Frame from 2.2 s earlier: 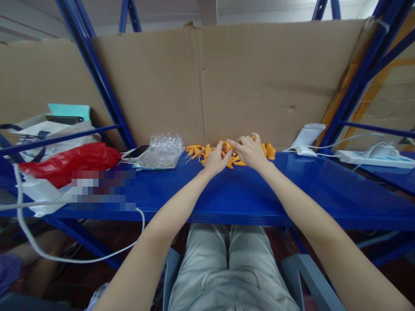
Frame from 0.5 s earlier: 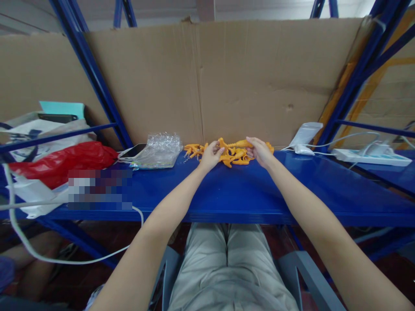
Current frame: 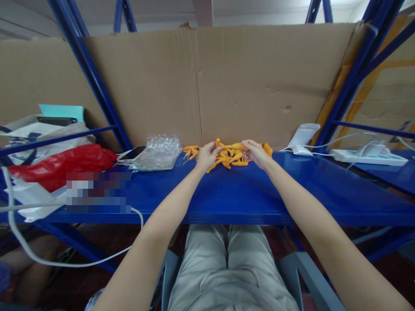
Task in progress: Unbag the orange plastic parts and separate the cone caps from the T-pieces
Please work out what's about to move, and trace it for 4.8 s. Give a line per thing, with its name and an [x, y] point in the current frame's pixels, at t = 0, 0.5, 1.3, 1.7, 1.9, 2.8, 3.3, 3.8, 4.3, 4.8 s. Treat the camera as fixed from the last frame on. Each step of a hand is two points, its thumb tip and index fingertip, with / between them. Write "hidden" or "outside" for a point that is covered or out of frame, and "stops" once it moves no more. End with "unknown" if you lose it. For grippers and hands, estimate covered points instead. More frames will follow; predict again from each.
orange cone cap: [239, 146] [243, 150] [238, 152] [233, 149] [232, 149] [235, 152] stops
left hand: [221, 148]/[222, 146] [226, 151]/[226, 148] [222, 151]/[226, 148] [220, 151]/[224, 147] [221, 151]/[222, 150] [221, 153]/[224, 151] [220, 152]/[221, 152] [224, 156]/[223, 156] [216, 153]/[218, 153] [218, 152]/[216, 154]
right hand: [240, 139]/[242, 146] [250, 142]/[246, 150] [235, 163]/[242, 159] [239, 155]/[241, 157] [238, 151]/[238, 152] [237, 161]/[240, 164] [236, 152]/[237, 151] [238, 153]/[238, 154] [234, 156]/[233, 154] [234, 155]/[232, 152]

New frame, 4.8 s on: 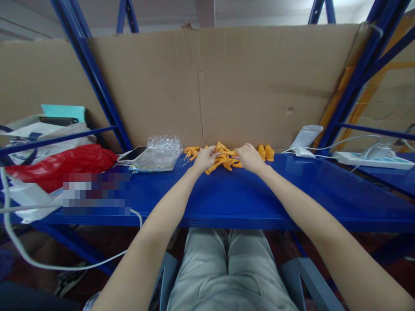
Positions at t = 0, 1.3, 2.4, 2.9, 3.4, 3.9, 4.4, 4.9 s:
orange cone cap: [235, 154] [235, 154] [264, 158] [262, 158] stops
orange T-handle corkscrew: [219, 151] [217, 151] [216, 151] [217, 152] [218, 150] [223, 155] [240, 146] [212, 136]
left hand: [219, 154]/[217, 156] [217, 151]/[219, 154] [215, 148]/[216, 153] [215, 149]/[215, 149] [219, 150]/[214, 147] [221, 152]/[219, 148] [237, 165]/[234, 165] [212, 150]/[213, 152]
right hand: [235, 156]/[234, 154] [235, 158]/[235, 156] [264, 162]/[268, 164] [260, 163]/[265, 163] [259, 158]/[265, 155] [226, 165]/[217, 152] [237, 157]/[235, 137] [235, 159]/[229, 144]

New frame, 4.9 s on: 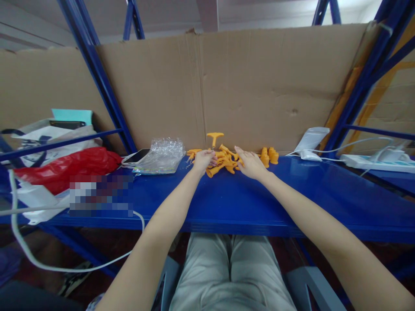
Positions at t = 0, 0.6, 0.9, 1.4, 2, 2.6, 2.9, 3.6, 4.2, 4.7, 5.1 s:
orange T-handle corkscrew: [215, 138] [193, 154] [194, 152] hidden hidden hidden hidden hidden hidden hidden hidden
orange cone cap: hidden hidden hidden hidden hidden [217, 144] [231, 147] [239, 155] [240, 159] [238, 154] [237, 157]
orange T-handle corkscrew: hidden hidden hidden hidden hidden [203, 146] [212, 148] [221, 152] stops
left hand: [215, 152]/[216, 154] [197, 156]/[200, 157] [197, 152]/[198, 156] [204, 154]/[205, 153] [216, 161]/[214, 161] [202, 149]/[203, 147] [212, 150]/[212, 148] [220, 153]/[221, 153] [220, 155]/[226, 150] [222, 152]/[221, 155] [222, 154]/[220, 155]
right hand: [239, 162]/[233, 147] [240, 164]/[234, 154] [239, 166]/[233, 156] [238, 169]/[231, 162] [238, 171]/[231, 163] [238, 172]/[230, 163] [240, 157]/[239, 146] [237, 154]/[240, 154] [236, 163]/[233, 160] [240, 156]/[239, 153] [239, 160]/[236, 156]

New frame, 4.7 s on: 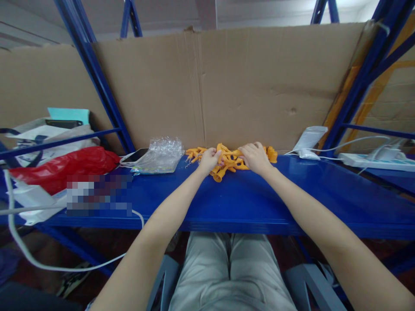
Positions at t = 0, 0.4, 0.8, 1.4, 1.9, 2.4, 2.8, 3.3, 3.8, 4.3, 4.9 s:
orange cone cap: [237, 153] [237, 156] [237, 157] [237, 160] [239, 154] [236, 156] [260, 150] [273, 159] stops
orange T-handle corkscrew: [221, 153] [220, 152] [223, 151] [225, 152] [222, 152] [221, 152] [215, 150] [215, 151] [216, 151] [223, 153] [239, 148]
left hand: [221, 151]/[220, 154] [221, 153]/[220, 154] [219, 154]/[224, 151] [222, 155]/[226, 151] [224, 150]/[221, 154] [224, 153]/[222, 155] [218, 148]/[216, 153] [217, 145]/[216, 152] [216, 150]/[216, 152] [219, 150]/[219, 152] [237, 166]/[232, 168]
right hand: [240, 155]/[238, 152] [238, 159]/[235, 155] [237, 159]/[234, 156] [235, 162]/[233, 161] [243, 154]/[238, 153] [238, 158]/[233, 156] [257, 152]/[256, 147] [272, 159]/[273, 155] [275, 153]/[276, 149] [228, 165]/[218, 157] [234, 158]/[230, 149]

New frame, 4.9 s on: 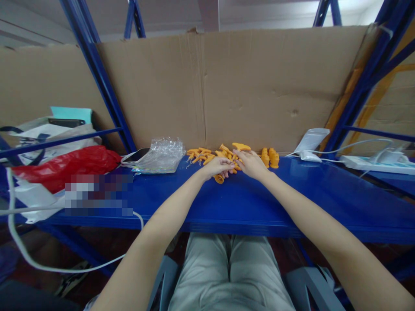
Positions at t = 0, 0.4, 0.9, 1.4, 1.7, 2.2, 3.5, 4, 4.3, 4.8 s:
orange T-handle corkscrew: [241, 149] [232, 143] [199, 148] [198, 145] [200, 147] hidden hidden hidden hidden hidden
orange cone cap: hidden hidden [210, 169] [210, 169] [210, 169] [210, 169] [210, 169] [210, 169] [218, 160] [225, 148]
orange T-handle corkscrew: hidden hidden hidden hidden hidden hidden hidden [210, 157] [210, 150] [206, 141]
left hand: [238, 167]/[233, 169] [229, 157]/[226, 160] [202, 149]/[205, 151] [202, 149]/[200, 150] [200, 150]/[199, 150] [215, 162]/[212, 159] [210, 164]/[207, 159] [211, 157]/[210, 154] [211, 149]/[211, 147] [203, 141]/[203, 135]
right hand: [235, 159]/[231, 150] [236, 162]/[228, 148] [235, 167]/[227, 158] [236, 167]/[229, 160] [236, 167]/[229, 160] [235, 168]/[228, 163] [238, 173]/[230, 165] [238, 173]/[231, 165] [238, 171]/[233, 166] [238, 158]/[238, 155]

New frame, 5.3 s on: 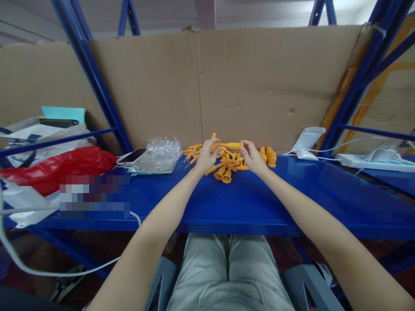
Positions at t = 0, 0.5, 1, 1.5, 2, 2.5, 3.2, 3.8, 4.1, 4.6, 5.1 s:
orange cone cap: [233, 146] [232, 149] [234, 148] [234, 150] [236, 155] [236, 155] [249, 152] [264, 162] [271, 166] [266, 164] [266, 162]
left hand: [217, 145]/[220, 141] [212, 149]/[218, 144] [214, 150]/[219, 145] [213, 151]/[219, 145] [215, 153]/[220, 148] [216, 154]/[221, 149] [212, 153]/[216, 149] [213, 153]/[217, 148] [213, 153]/[218, 148] [214, 154]/[218, 148] [214, 154]/[223, 147]
right hand: [239, 147]/[237, 141] [238, 154]/[234, 145] [236, 152]/[235, 143] [237, 153]/[235, 143] [236, 158]/[232, 151] [236, 157]/[231, 149] [249, 155]/[245, 148] unknown

